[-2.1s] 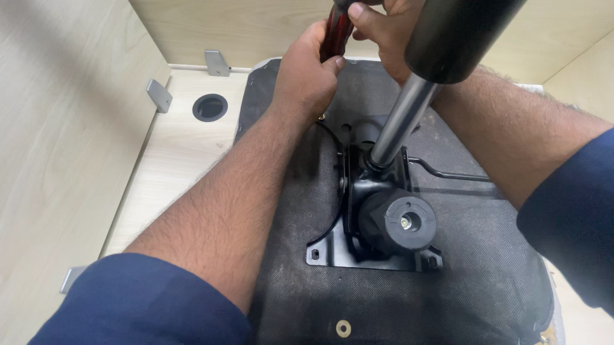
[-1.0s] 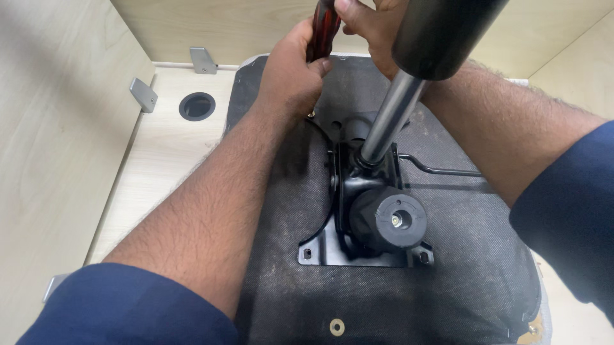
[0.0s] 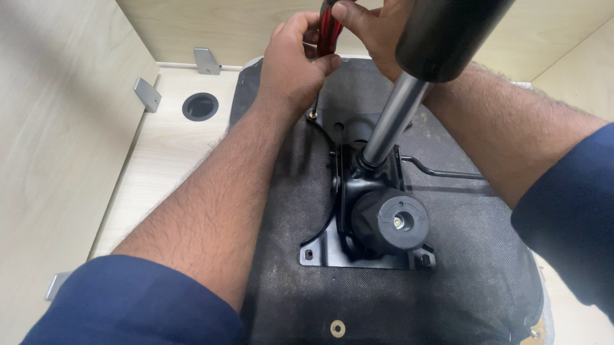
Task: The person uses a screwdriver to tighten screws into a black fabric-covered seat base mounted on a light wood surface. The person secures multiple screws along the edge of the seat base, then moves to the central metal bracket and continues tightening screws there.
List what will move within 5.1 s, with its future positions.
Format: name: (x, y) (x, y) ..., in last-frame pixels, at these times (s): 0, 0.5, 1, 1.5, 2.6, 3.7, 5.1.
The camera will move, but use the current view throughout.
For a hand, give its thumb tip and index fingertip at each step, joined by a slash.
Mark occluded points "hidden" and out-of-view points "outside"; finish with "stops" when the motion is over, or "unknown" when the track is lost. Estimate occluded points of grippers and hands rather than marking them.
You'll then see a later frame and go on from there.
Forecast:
left hand: (334, 59)/(325, 24) (340, 54)/(324, 27) (328, 46)/(332, 13) (326, 55)/(337, 27) (333, 70)/(332, 29) (315, 80)/(331, 70) (328, 84)/(322, 80)
right hand: (344, 11)/outside (339, 9)/(340, 0) (336, 8)/(346, 3) (342, 5)/(351, 10) (339, 9)/(342, 18) (336, 13)/(337, 23) (325, 23)/(330, 42)

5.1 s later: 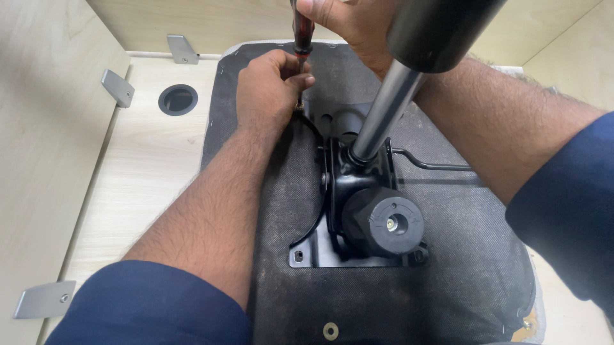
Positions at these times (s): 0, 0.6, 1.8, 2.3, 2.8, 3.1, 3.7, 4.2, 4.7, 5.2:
left hand: (310, 77)/(303, 72) (298, 77)/(308, 61) (299, 69)/(306, 64) (301, 75)/(292, 70) (291, 71)/(304, 63) (294, 67)/(302, 63) (308, 76)/(310, 64) (307, 76)/(306, 71) (305, 74)/(315, 60) (304, 80)/(300, 74)
right hand: (303, 11)/(309, 32) (307, 7)/(310, 15) (341, 24)/(361, 32) (345, 21)/(367, 29) (326, 31)/(349, 47) (323, 27)/(347, 39) (321, 31)/(343, 41) (320, 20)/(331, 27) (319, 8)/(323, 17) (317, 13)/(316, 21)

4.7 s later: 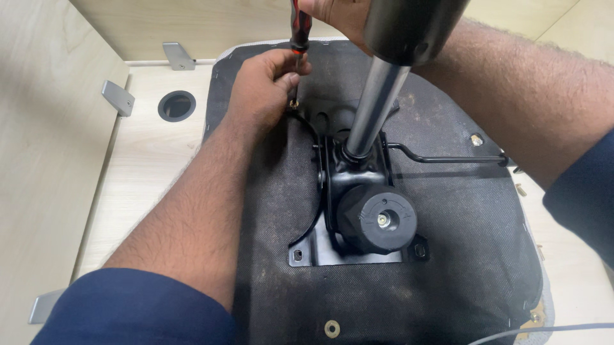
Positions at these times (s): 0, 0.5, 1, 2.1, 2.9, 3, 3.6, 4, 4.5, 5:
left hand: (299, 74)/(308, 59) (298, 79)/(294, 74) (297, 72)/(307, 61) (294, 74)/(302, 70) (310, 81)/(293, 74) (309, 81)/(294, 74) (297, 63)/(305, 56) (297, 70)/(287, 61) (301, 45)/(307, 26) (323, 53)/(302, 14)
right hand: (307, 6)/(311, 15) (304, 12)/(304, 20) (306, 14)/(306, 17) (301, 23)/(304, 5) (304, 26)/(313, 5) (310, 29)/(320, 2) (318, 22)/(328, 18) (324, 22)/(335, 21) (323, 17)/(337, 21) (322, 15)/(338, 22)

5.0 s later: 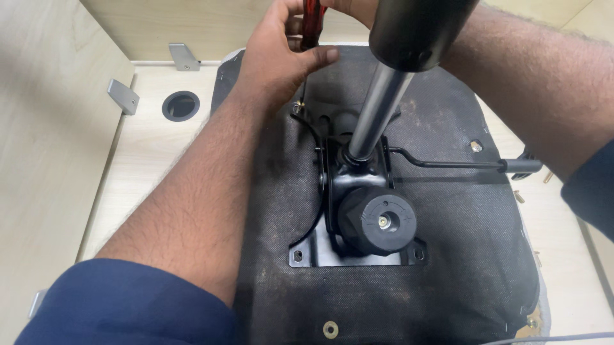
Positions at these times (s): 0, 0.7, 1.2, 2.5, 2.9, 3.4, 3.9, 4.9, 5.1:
red and black screwdriver: (311, 34) (316, 33) (355, 50) (554, 92) (482, 169) (495, 171) (531, 203) (580, 245) (566, 226)
short brass-coloured screw: (300, 104) (300, 104) hidden hidden (479, 99) (553, 112) outside (592, 269) (592, 269)
left hand: (335, 52)/(315, 12) (321, 46)/(322, 20) (321, 104)/(327, 75) (336, 51)/(331, 30) (429, 79)/(415, 77) (415, 74)/(422, 88) (314, 178)/(312, 162) (302, 222)/(299, 206) (324, 244)/(308, 206)
right hand: (336, 14)/(351, 22) (342, 18)/(352, 28) (394, 31)/(394, 29) outside/(600, 29) (439, 104)/(428, 118) (455, 110)/(452, 123) (589, 179)/(588, 187) (547, 189)/(550, 188) (532, 173)/(532, 176)

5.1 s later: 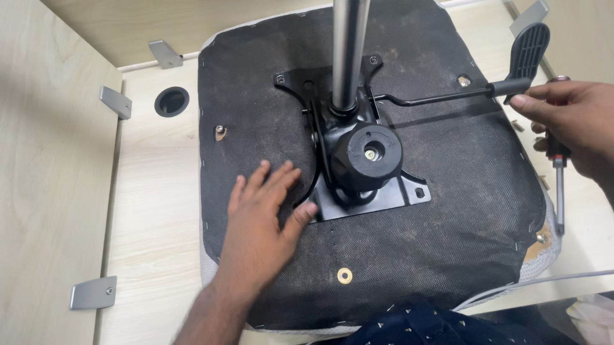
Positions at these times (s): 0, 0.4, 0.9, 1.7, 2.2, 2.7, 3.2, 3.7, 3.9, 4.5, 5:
red and black screwdriver: (558, 151) (565, 235) (598, 175) (285, 138) (247, 109) (201, 106) (136, 96) (123, 94) (124, 89) (132, 77) (126, 82)
black chair seat with metal bracket and gas lift: (357, 150) (351, 159) (366, 159) (327, 217) (292, 213) (272, 174) stops
silver screw: (220, 129) (220, 129) (220, 129) (220, 129) (220, 129) (179, 168) (167, 159) (156, 148) (151, 144) hidden hidden
left hand: (314, 206)/(296, 175) (298, 294)/(301, 262) (310, 339)/(309, 250) (273, 220)/(275, 179) (257, 211)/(264, 181) (225, 167)/(232, 149) (213, 151)/(217, 131) (208, 147)/(212, 134) (206, 140)/(210, 134) (211, 138)/(207, 135) (220, 139)/(215, 134)
right hand: (514, 105)/(518, 109) (513, 182)/(516, 207) (534, 185)/(543, 160) (282, 110)/(284, 32) (246, 100)/(240, 40) (207, 92)/(193, 33) (139, 72)/(125, 33) (120, 68)/(95, 31) (121, 66)/(97, 15) (131, 58)/outside (124, 68)/(91, 12)

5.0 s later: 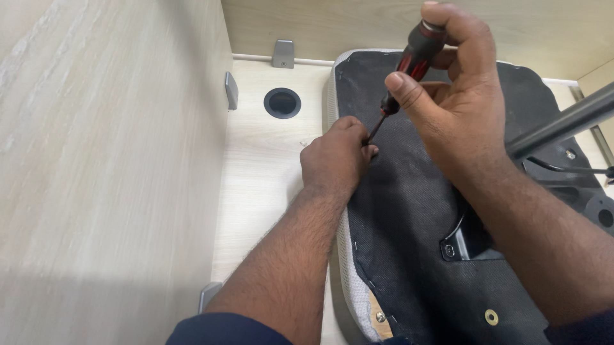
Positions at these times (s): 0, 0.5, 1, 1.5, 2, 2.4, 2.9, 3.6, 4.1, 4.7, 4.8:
red and black screwdriver: (399, 90) (408, 82) (406, 80) (405, 79) (401, 74) (399, 87) (396, 92) (390, 89) (413, 77) stops
left hand: (377, 153)/(362, 146) (375, 149)/(370, 134) (374, 149)/(359, 137) (379, 147)/(363, 137) (383, 151)/(358, 142) (385, 157)/(357, 145) (384, 152)/(359, 139) (378, 149)/(361, 139) (378, 148)/(359, 144) (378, 152)/(361, 148) (380, 154)/(359, 150)
right hand: (397, 76)/(428, 22) (408, 73)/(450, 24) (415, 74)/(459, 18) (419, 68)/(446, 3) (406, 60)/outside (399, 73)/(436, 18) (402, 78)/(414, 61) (399, 72)/(424, 41) (412, 73)/(457, 6) (415, 69)/(461, 6) (414, 66)/(460, 6)

